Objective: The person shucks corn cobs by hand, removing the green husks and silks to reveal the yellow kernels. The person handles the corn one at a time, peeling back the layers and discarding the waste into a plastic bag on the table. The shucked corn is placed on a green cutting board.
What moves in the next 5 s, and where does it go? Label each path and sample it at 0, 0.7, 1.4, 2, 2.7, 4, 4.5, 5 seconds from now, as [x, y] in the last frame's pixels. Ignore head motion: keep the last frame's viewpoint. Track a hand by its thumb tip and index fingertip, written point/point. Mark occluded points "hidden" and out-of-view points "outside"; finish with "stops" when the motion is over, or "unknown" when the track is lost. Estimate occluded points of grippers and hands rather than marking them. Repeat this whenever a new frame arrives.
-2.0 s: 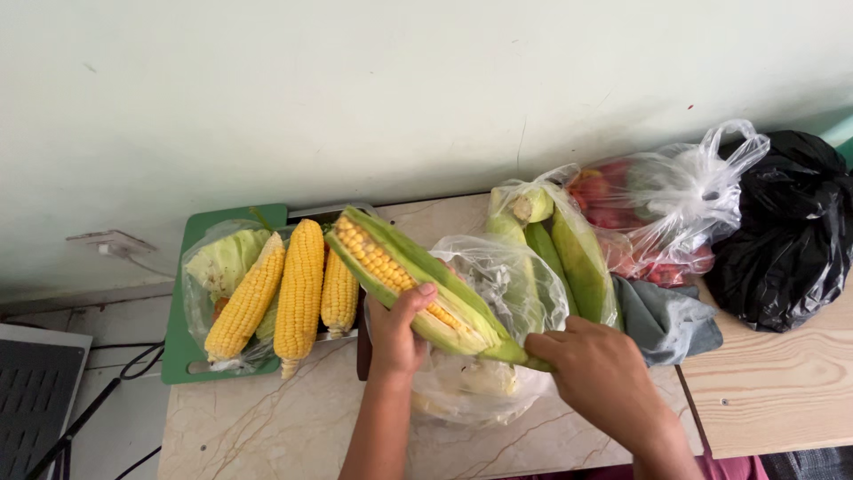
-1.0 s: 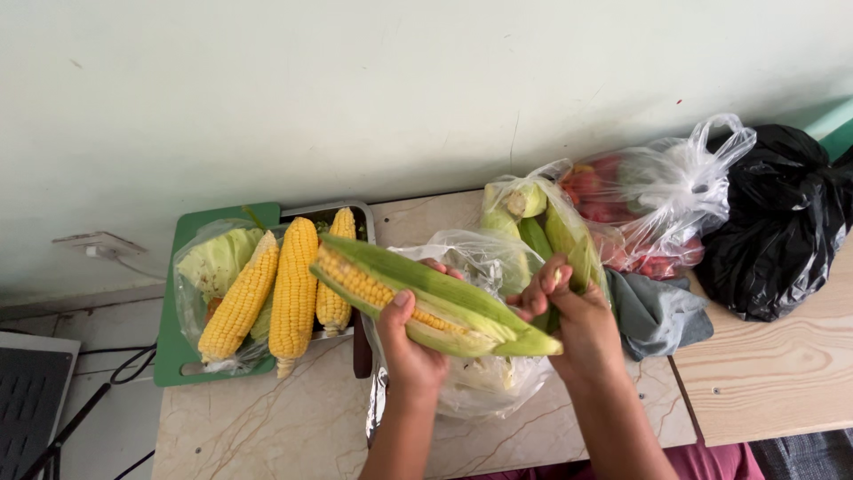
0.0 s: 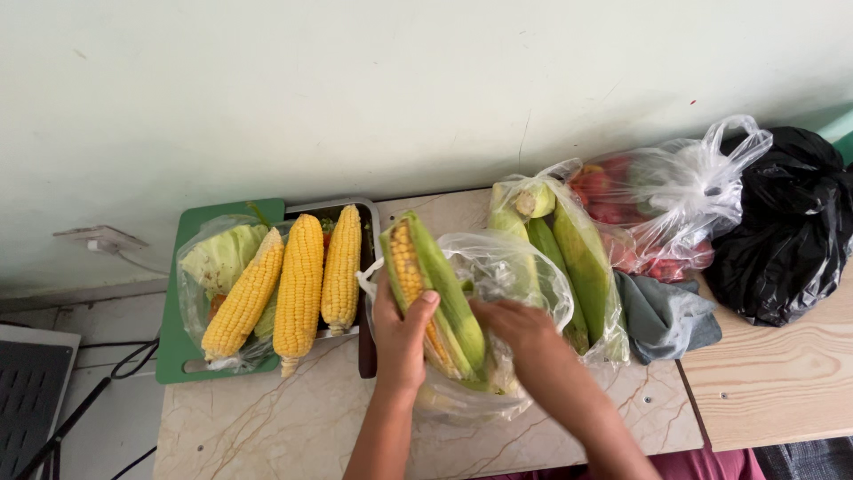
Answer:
ear of corn in green husk: [431, 297] [409, 283] [389, 279] [412, 289] [458, 291] [527, 288] [489, 281] [418, 264]
green husk strip: hidden [530, 325] [505, 302] [532, 305] hidden hidden hidden hidden
bunch of green husk leaves: hidden hidden hidden hidden hidden [568, 268] [543, 264] [555, 316]
left hand: [434, 290]/[419, 252] [398, 255]/[392, 245] [372, 263]/[367, 232] [383, 259]/[392, 239] [450, 275]/[459, 257] [550, 313]/[520, 246] [524, 281]/[484, 239] [398, 234]/[362, 214]
right hand: [522, 336]/[473, 298] [559, 281]/[542, 289] [497, 307]/[494, 289] [549, 293]/[541, 291] [502, 313]/[499, 277] [557, 288]/[558, 279] [573, 263]/[539, 248] [637, 270]/[617, 282]

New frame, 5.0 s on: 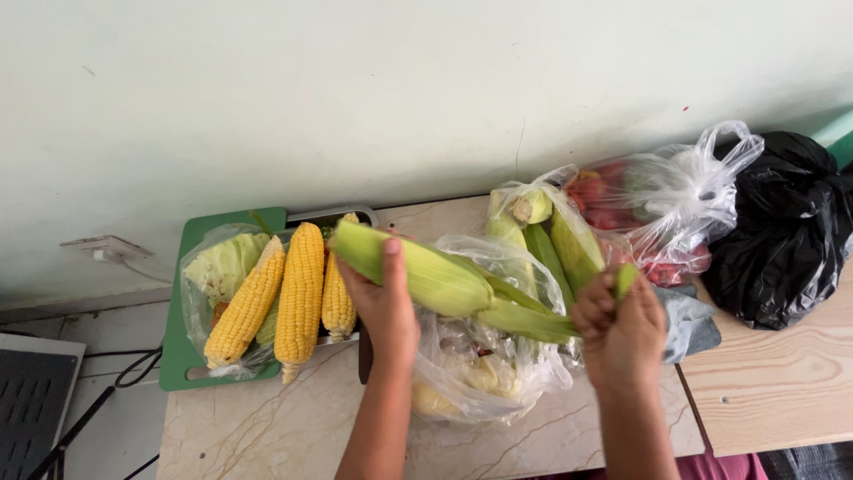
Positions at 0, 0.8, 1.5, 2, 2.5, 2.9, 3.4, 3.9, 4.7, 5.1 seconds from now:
ear of corn in green husk: [413, 272] [413, 281] [422, 296] [412, 282] [420, 279] [430, 238] [417, 239] [434, 240] [437, 268] [395, 276]
bunch of green husk leaves: [549, 321] [508, 328] [518, 368] [503, 340] [519, 347] [521, 335] [498, 361] [502, 377] [524, 327] [531, 263]
left hand: [393, 242]/[358, 224] [387, 260]/[357, 244] [411, 272]/[399, 235] [386, 258]/[353, 243] [413, 257]/[386, 227] [492, 281]/[430, 226] [476, 271]/[381, 239] [488, 275]/[402, 235] [482, 302]/[432, 252] [429, 304]/[420, 260]
right hand: [629, 276]/[609, 288] [527, 318]/[512, 293] [504, 371]/[511, 361] [516, 332]/[511, 304] [518, 345]/[508, 339] [528, 315]/[523, 305] [496, 335]/[506, 332] [496, 359]/[504, 356] [511, 315]/[501, 308] [521, 282]/[540, 242]

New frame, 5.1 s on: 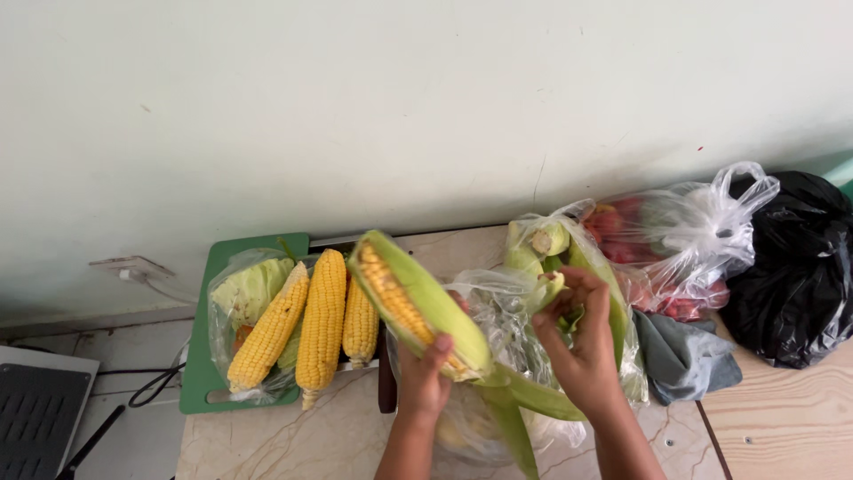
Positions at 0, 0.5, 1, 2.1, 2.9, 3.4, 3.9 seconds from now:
ear of corn in green husk: [418, 305] [425, 305] [451, 311] [451, 305] [427, 350] [415, 355] [382, 330]
bunch of green husk leaves: [553, 296] [502, 319] [511, 328] hidden hidden hidden hidden
long green husk leaf: hidden hidden hidden [469, 291] [566, 267] [566, 256] [522, 324]
left hand: [452, 335]/[442, 289] [433, 327]/[434, 290] [437, 324]/[437, 273] [496, 326]/[447, 288] [455, 374]/[439, 313] [429, 380]/[416, 320] [400, 343]/[387, 288]
right hand: [542, 315]/[562, 276] [511, 383]/[493, 347] [525, 410]/[500, 322] [519, 330]/[514, 302] [539, 321]/[519, 320] [544, 325]/[532, 326] [566, 365]/[568, 311]

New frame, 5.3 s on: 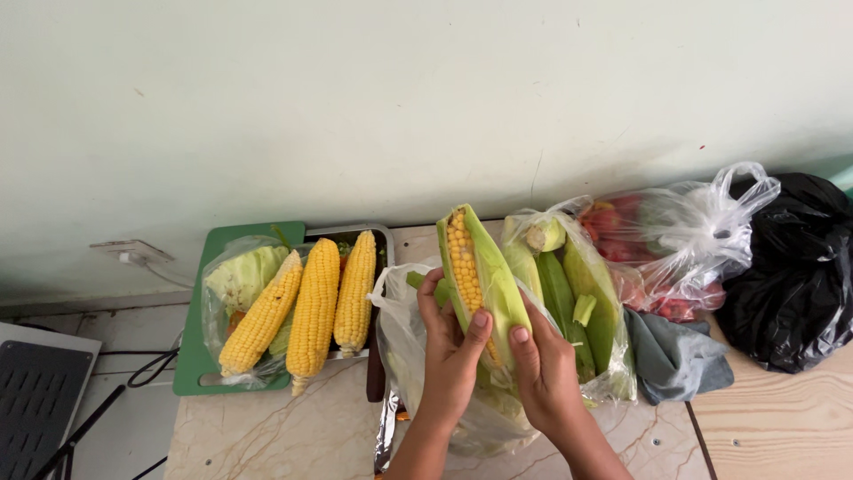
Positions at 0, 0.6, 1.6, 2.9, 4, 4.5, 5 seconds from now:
ear of corn in green husk: [484, 293] [471, 304] [424, 318] [466, 319] [493, 329] [469, 329] [445, 313]
clear plastic waste bag: [464, 363] [464, 363] [464, 363] [488, 340] stops
broad green husk leaf: [513, 296] [541, 272] [485, 309] [512, 330] hidden hidden hidden
broad green husk leaf: hidden hidden hidden hidden [524, 316] [573, 327] [531, 371]
left hand: [481, 311]/[446, 268] [513, 324]/[459, 281] [429, 317]/[427, 279] [473, 311]/[460, 280] [523, 342]/[496, 288] [474, 324]/[467, 277] [439, 298]/[431, 262]
right hand: [520, 327]/[515, 291] [553, 308]/[542, 305] [484, 361]/[474, 310] [562, 299]/[559, 294] [527, 308]/[528, 303] [612, 303]/[585, 295] [538, 387]/[522, 351]

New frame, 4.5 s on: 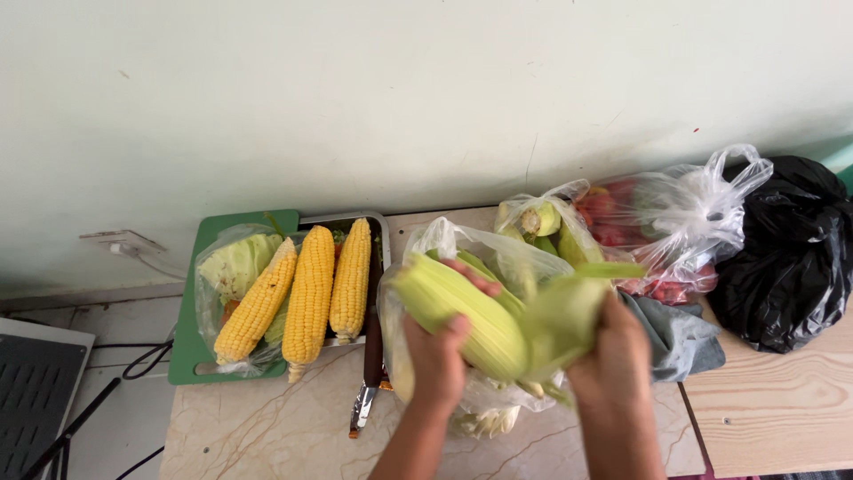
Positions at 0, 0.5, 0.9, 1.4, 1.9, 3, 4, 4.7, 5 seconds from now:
ear of corn in green husk: [462, 317] [439, 302] [444, 315] [446, 322] [472, 312] [496, 314] [512, 338] [519, 361] [519, 359]
broad green husk leaf: [566, 315] [525, 359] [512, 313] [493, 315] [539, 300] hidden hidden hidden hidden
pale green husk leaf: hidden hidden hidden hidden hidden [524, 303] [538, 338] [543, 329] [556, 327]
left hand: [468, 312]/[460, 266] [432, 287]/[424, 251] [444, 290]/[445, 260] [452, 297]/[430, 255] [452, 273]/[447, 258] [500, 310]/[474, 270] [527, 337]/[506, 295] [559, 387]/[518, 309] [546, 365]/[510, 315]
right hand: [606, 290]/[579, 282] [532, 375]/[516, 339] [521, 305]/[525, 245] [501, 362]/[481, 313] [465, 382]/[503, 288] [538, 318]/[542, 310] [553, 341]/[544, 336] [562, 338]/[548, 352] [587, 346]/[568, 343]

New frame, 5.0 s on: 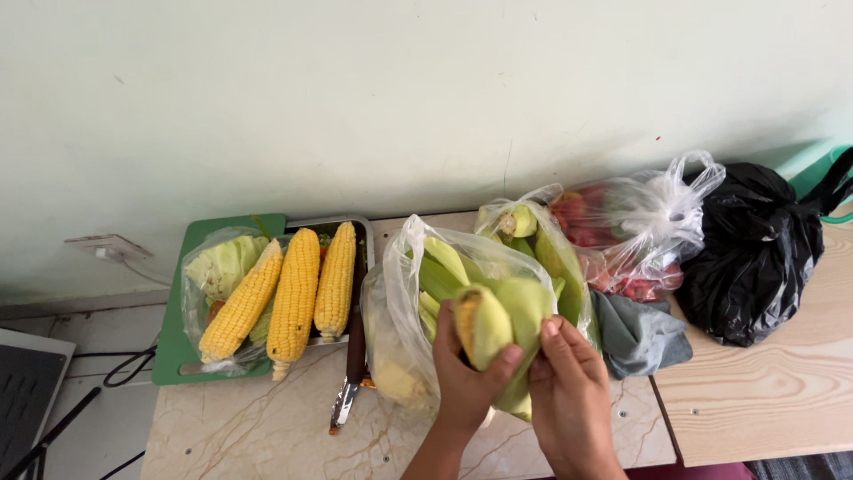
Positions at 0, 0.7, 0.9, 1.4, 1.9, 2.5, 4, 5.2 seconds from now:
ear of corn in green husk: [493, 343] [464, 303] [434, 306] [444, 307] [435, 314] [436, 316] [462, 327] [486, 316]
pale green husk leaf: [528, 315] [532, 320] [550, 350] [525, 354] [513, 366] [516, 362] [498, 300] [440, 268]
left hand: [516, 347]/[485, 304] [465, 293]/[452, 264] [419, 284]/[408, 265] [435, 293]/[420, 268] [404, 290]/[415, 266] [405, 287]/[421, 265] [442, 302]/[454, 273] [497, 312]/[477, 277]
right hand: [556, 331]/[539, 329] [585, 311]/[563, 305] [622, 314]/[616, 334] [506, 354]/[517, 320] [521, 367]/[514, 366] [515, 357]/[512, 354] [505, 293]/[497, 274] [522, 315]/[528, 313]

